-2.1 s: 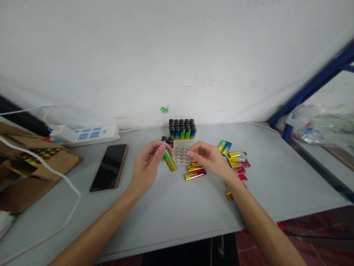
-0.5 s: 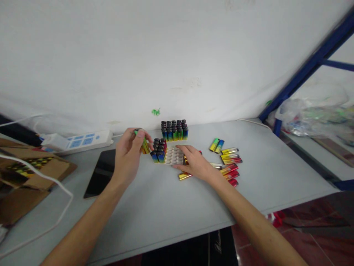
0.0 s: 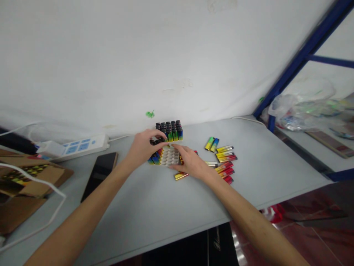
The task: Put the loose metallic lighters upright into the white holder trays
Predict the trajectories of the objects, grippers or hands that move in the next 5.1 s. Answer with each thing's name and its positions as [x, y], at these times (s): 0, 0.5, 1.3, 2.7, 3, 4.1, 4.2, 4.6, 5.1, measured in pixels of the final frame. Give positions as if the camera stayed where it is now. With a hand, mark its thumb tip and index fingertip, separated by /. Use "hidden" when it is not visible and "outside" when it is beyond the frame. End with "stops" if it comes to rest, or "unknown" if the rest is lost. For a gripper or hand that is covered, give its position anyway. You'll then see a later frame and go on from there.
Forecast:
green-gold metallic lighter: [157, 142] [160, 142] [165, 144] [160, 150] stops
green-gold metallic lighter: [209, 143] [209, 143] [209, 143] [205, 145] [197, 140] [164, 161] [163, 159] [156, 160] [151, 164]
left hand: [168, 142]/[166, 140] [166, 143]/[167, 140] [169, 146]/[170, 140] [159, 149]/[163, 147] [146, 165]/[151, 166] [170, 167]/[171, 166] [168, 166]/[170, 161] [164, 160]/[164, 166] [160, 162]/[154, 174]
right hand: [171, 168]/[171, 146] [171, 167]/[170, 146] [171, 168]/[170, 148] [203, 145]/[200, 138] [194, 141]/[191, 136] [180, 144]/[180, 147] [179, 150]/[178, 151] [172, 171]/[169, 150] [170, 169]/[170, 150]

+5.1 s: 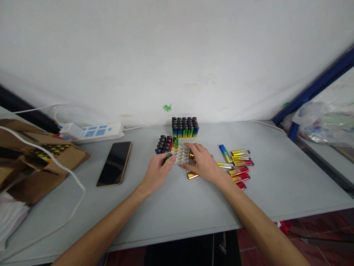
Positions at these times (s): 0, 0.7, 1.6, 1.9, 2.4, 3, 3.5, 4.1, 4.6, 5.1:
green-gold metallic lighter: [166, 157] [167, 154] [171, 143] [173, 143] [174, 141] [176, 145] stops
red-gold metallic lighter: hidden hidden hidden hidden hidden hidden [201, 155] [192, 158] [184, 157] [176, 154]
left hand: [176, 156]/[168, 167] [180, 155]/[171, 151] [176, 144]/[176, 142] [181, 148]/[178, 145] [180, 143]/[178, 141] [181, 141]/[180, 134] [162, 153]/[163, 159] [192, 164]/[188, 164] [192, 160]/[188, 161] [187, 154]/[179, 164]
right hand: [182, 165]/[183, 145] [181, 164]/[182, 146] [181, 165]/[182, 147] [181, 165]/[182, 147] [183, 163]/[183, 146] [193, 151]/[190, 142] [205, 157]/[207, 156] [191, 155]/[189, 152] [196, 145]/[195, 146] [185, 162]/[183, 148]

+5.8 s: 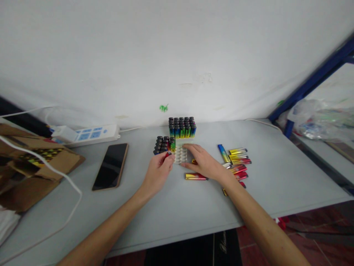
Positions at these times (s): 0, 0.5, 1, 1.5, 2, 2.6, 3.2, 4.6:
red-gold metallic lighter: [168, 155] [166, 152] [155, 149] [167, 147] [169, 146] [173, 149] stops
red-gold metallic lighter: [201, 163] [201, 163] [201, 163] [201, 163] [201, 163] [201, 163] [199, 151] [162, 152]
left hand: [174, 156]/[169, 167] [181, 151]/[167, 150] [151, 139]/[160, 144] [172, 150]/[173, 144] [173, 152]/[174, 149] [173, 154]/[173, 139] [173, 157]/[174, 138] [162, 140]/[172, 153]
right hand: [182, 164]/[181, 148] [183, 164]/[181, 148] [181, 165]/[181, 143] [181, 165]/[181, 144] [181, 166]/[181, 143] [186, 158]/[186, 145] [195, 151]/[195, 149] [186, 154]/[184, 151]

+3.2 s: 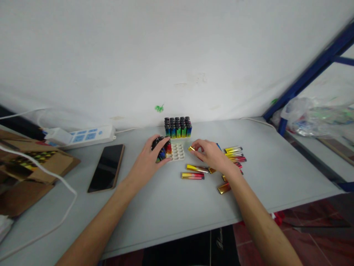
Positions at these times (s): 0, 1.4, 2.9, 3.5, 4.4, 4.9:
red-gold metallic lighter: [195, 151] [156, 153] [147, 144] [164, 151] [170, 152] [170, 152]
left hand: [169, 157]/[169, 139] [156, 141]/[167, 153] [139, 137]/[149, 136] [171, 152]/[165, 150] [166, 152]/[170, 146] [166, 155]/[168, 150]
right hand: [191, 151]/[191, 149] [182, 154]/[180, 151] [176, 167]/[174, 146] stops

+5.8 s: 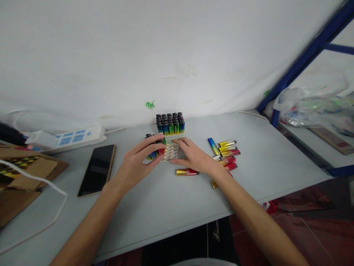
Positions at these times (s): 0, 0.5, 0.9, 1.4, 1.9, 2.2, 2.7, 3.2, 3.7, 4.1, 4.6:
silver-gold metallic lighter: hidden [190, 160] [182, 148] [171, 149] [168, 152] [157, 150] [157, 158] [157, 158] [146, 144] [154, 146] [160, 150]
left hand: [163, 154]/[167, 147] [159, 157]/[158, 137] [160, 152]/[148, 130] [167, 153]/[162, 153] [172, 159]/[172, 159] [162, 149]/[161, 150] [160, 147]/[159, 163] [157, 142]/[162, 160] [142, 140]/[146, 134] [153, 149]/[157, 143] [163, 156]/[166, 151]
right hand: [172, 162]/[171, 142] [189, 166]/[190, 161] [179, 150]/[176, 147] [174, 150]/[178, 145] [174, 147]/[172, 147] [182, 141]/[180, 138] [173, 155]/[170, 140] [172, 158]/[171, 140] stops

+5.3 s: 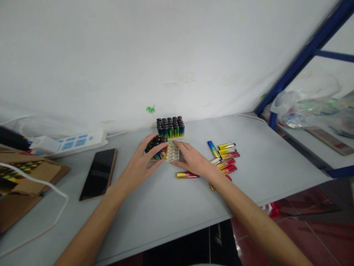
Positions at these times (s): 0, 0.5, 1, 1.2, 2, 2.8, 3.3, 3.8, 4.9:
blue-gold metallic lighter: [213, 149] [211, 144] [195, 144] [187, 145] [168, 157] [157, 159] [159, 155] hidden [160, 148]
white holder tray, partly filled: [166, 153] [165, 153] [158, 157] [157, 157] [157, 157] [157, 156] [158, 157] [158, 160] [160, 160]
left hand: [162, 158]/[166, 144] [164, 158]/[152, 131] [156, 165]/[148, 134] [152, 156]/[142, 129] [176, 161]/[176, 160] [167, 157]/[160, 170] [170, 154]/[164, 159] unknown
right hand: [173, 163]/[171, 142] [205, 142]/[210, 138] [192, 139]/[193, 137] [188, 140]/[189, 137] [183, 141]/[182, 143] [167, 168]/[167, 143] [167, 168]/[168, 144] [167, 172]/[166, 146] [167, 173]/[165, 146]

